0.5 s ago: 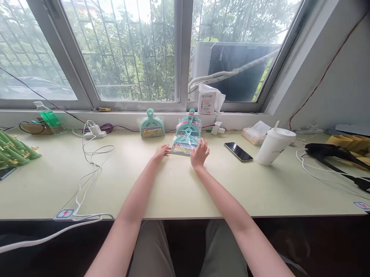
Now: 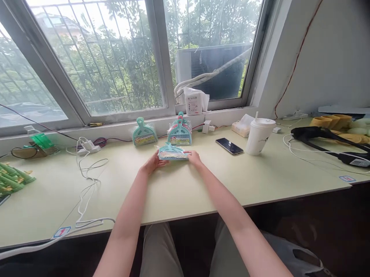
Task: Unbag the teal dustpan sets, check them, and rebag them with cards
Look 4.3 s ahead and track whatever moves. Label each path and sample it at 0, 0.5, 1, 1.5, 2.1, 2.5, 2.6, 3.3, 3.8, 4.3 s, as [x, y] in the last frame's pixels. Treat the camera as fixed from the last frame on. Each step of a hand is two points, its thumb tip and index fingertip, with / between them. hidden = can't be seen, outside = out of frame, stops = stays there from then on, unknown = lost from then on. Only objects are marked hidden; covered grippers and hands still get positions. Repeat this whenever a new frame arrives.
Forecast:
teal dustpan: [172, 153] [170, 152] [169, 147] [172, 147] [181, 145] [174, 147] [175, 148] [177, 159] [182, 166] [177, 167]
small teal brush: [172, 151] [169, 149] [166, 145] [168, 144] [177, 142] [170, 145] [171, 146] [176, 158] [181, 163] [194, 150]
colorful label card: [172, 155] [172, 159] [174, 153] [177, 152] [186, 148] [179, 150] [180, 150] [222, 153] stops
clear plastic bag: [172, 154] [170, 152] [169, 148] [170, 149] [141, 158] [137, 160] stops
left hand: [161, 149]/[168, 154] [162, 158]/[167, 155] [166, 161]/[169, 154] [158, 148]/[168, 148] [129, 161]/[127, 158] [161, 146]/[166, 148] [164, 147]/[168, 150] [168, 151]/[172, 153] [177, 155]/[179, 155] [172, 156]/[174, 159]
right hand: [189, 157]/[183, 154] [180, 153]/[179, 155] [179, 151]/[181, 152] [180, 150]/[184, 148] [189, 149]/[190, 146] [183, 150]/[185, 147] [184, 149]/[185, 148] [195, 143]/[191, 150] [178, 154]/[181, 158] [193, 142]/[188, 148]

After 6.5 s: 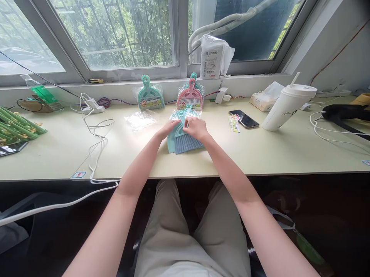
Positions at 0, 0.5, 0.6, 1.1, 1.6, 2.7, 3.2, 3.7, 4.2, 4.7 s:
teal dustpan: [175, 139] [187, 134] [192, 136] [199, 141] [198, 139] [200, 136] [199, 136] [189, 124] [184, 122] [182, 121]
small teal brush: [186, 137] [187, 132] [191, 135] [198, 140] [197, 138] [200, 135] [199, 135] [189, 122] [183, 121] [181, 119]
colorful label card: [234, 123] [234, 123] [234, 123] [234, 123] [234, 123] [234, 123] [234, 123] [231, 124] [228, 124] [209, 127]
right hand: [184, 128]/[185, 128] [186, 124]/[189, 119] [188, 124]/[190, 121] [192, 130]/[192, 124] [189, 131]/[192, 130] [190, 131]/[193, 130] [190, 132]/[192, 131] [189, 113]/[191, 116] [219, 124]/[218, 121] [211, 126]/[207, 125]

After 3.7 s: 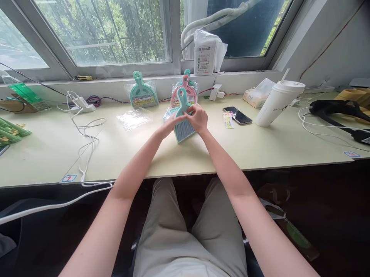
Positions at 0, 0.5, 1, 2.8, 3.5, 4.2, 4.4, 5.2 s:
teal dustpan: [184, 122] [179, 120] [177, 119] [176, 110] [182, 112] [176, 119] [178, 119] [182, 108]
small teal brush: [184, 120] [178, 118] [176, 117] [172, 108] [178, 109] [171, 119] [174, 118] [178, 105]
colorful label card: [225, 120] [223, 121] [204, 124] [182, 113] [189, 113] [181, 117] [183, 116] [187, 109]
clear plastic bag: [134, 119] [134, 119] [134, 119] [134, 119] [130, 119] [142, 115] [148, 109] [158, 95]
right hand: [183, 111]/[186, 113] [214, 121]/[213, 118] [206, 124]/[202, 122] [180, 116]/[187, 104] [188, 115]/[193, 111] [182, 121]/[185, 114] [184, 120]/[188, 114] [185, 113]/[188, 112]

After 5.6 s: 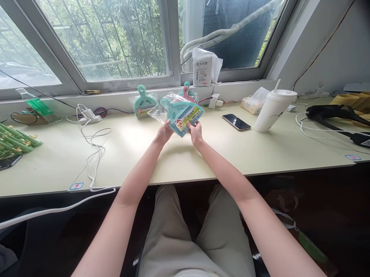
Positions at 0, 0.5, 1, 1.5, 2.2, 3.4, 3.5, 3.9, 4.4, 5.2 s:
teal dustpan: [183, 115] [183, 114] [185, 113] [184, 109] [184, 109] [186, 110] [186, 110] [189, 109] [173, 111] [172, 118]
small teal brush: [179, 112] [179, 111] [181, 110] [179, 106] [180, 106] [182, 107] [182, 107] [185, 106] [170, 109] [170, 116]
colorful label card: [187, 118] [187, 117] [189, 117] [191, 112] [191, 112] [189, 114] [188, 113] [191, 113] [176, 114] [175, 121]
clear plastic bag: [171, 110] [172, 110] [176, 109] [176, 107] [180, 109] [182, 111] [182, 110] [186, 111] [172, 112] [171, 118]
left hand: [171, 118]/[176, 117] [174, 119]/[180, 120] [178, 119]/[183, 119] [183, 120]/[191, 120] [179, 119]/[184, 115] [183, 120]/[180, 115] [180, 119]/[177, 116] [186, 121]/[185, 118] [166, 120]/[167, 116] [163, 124]/[165, 120]
right hand: [187, 121]/[190, 120] [185, 121]/[189, 119] [187, 119]/[191, 118] [188, 115]/[191, 110] unknown

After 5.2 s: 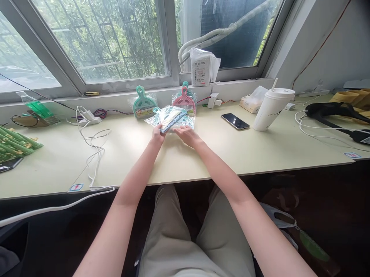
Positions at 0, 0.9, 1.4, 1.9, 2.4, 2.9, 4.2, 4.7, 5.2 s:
teal dustpan: [170, 119] [172, 120] [172, 120] [173, 125] [174, 126] [176, 120] [183, 115] [179, 114] [153, 106]
small teal brush: [168, 116] [170, 118] [171, 118] [172, 123] [174, 123] [175, 116] [184, 111] [180, 110] [153, 102]
colorful label card: [173, 121] [175, 122] [174, 123] [173, 128] [175, 129] [177, 125] [183, 119] [179, 121] [155, 114]
clear plastic bag: [169, 119] [171, 120] [171, 120] [172, 125] [174, 126] [176, 121] [183, 116] [179, 115] [154, 108]
left hand: [162, 124]/[164, 120] [164, 125]/[166, 122] [164, 124]/[165, 121] [163, 125]/[167, 126] [165, 131]/[167, 127] [169, 134]/[172, 126] [170, 123]/[165, 110] [167, 122]/[162, 115] [144, 119]/[145, 120]
right hand: [182, 133]/[175, 132] [189, 128]/[183, 128] [193, 127]/[183, 121] [190, 127]/[184, 127] [191, 125]/[186, 126] [192, 124]/[190, 124] [191, 123]/[194, 122] [188, 125]/[190, 121] [169, 115]/[169, 112]

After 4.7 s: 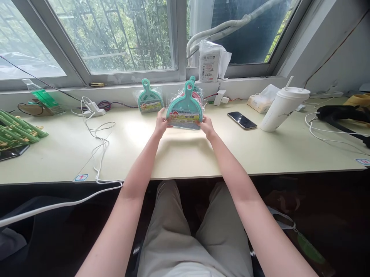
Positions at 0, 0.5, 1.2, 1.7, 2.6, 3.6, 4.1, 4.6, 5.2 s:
teal dustpan: [185, 110] [159, 100] [148, 102] [146, 102] [150, 99] stops
small teal brush: [186, 105] [160, 96] [148, 99] [146, 99] [149, 97] stops
colorful label card: [184, 117] [160, 109] [150, 108] [148, 108] [150, 106] stops
clear plastic bag: [185, 111] [160, 102] [148, 102] [147, 103] [150, 100] stops
teal dustpan set with card: [185, 122] [185, 122] [185, 122] [185, 122] [184, 119] [186, 118] [183, 122] [183, 128] [196, 115]
clear plastic bag: [185, 124] [185, 124] [185, 124] [185, 124] [184, 121] [185, 119] [182, 123] [179, 126] [156, 123]
left hand: [172, 117]/[168, 110] [149, 113]/[150, 114] [140, 113]/[139, 112] [140, 111]/[137, 110] [176, 120]/[173, 120] [177, 120]/[181, 122] [166, 115]/[169, 118] [171, 118]/[169, 121] [147, 118]/[137, 109]
right hand: [194, 121]/[196, 118] [175, 110]/[175, 108] [161, 107]/[162, 105] [160, 104]/[166, 107] [196, 122]/[195, 117] [192, 121]/[196, 119] [189, 123]/[193, 118] [189, 127]/[190, 120] [201, 117]/[205, 114]

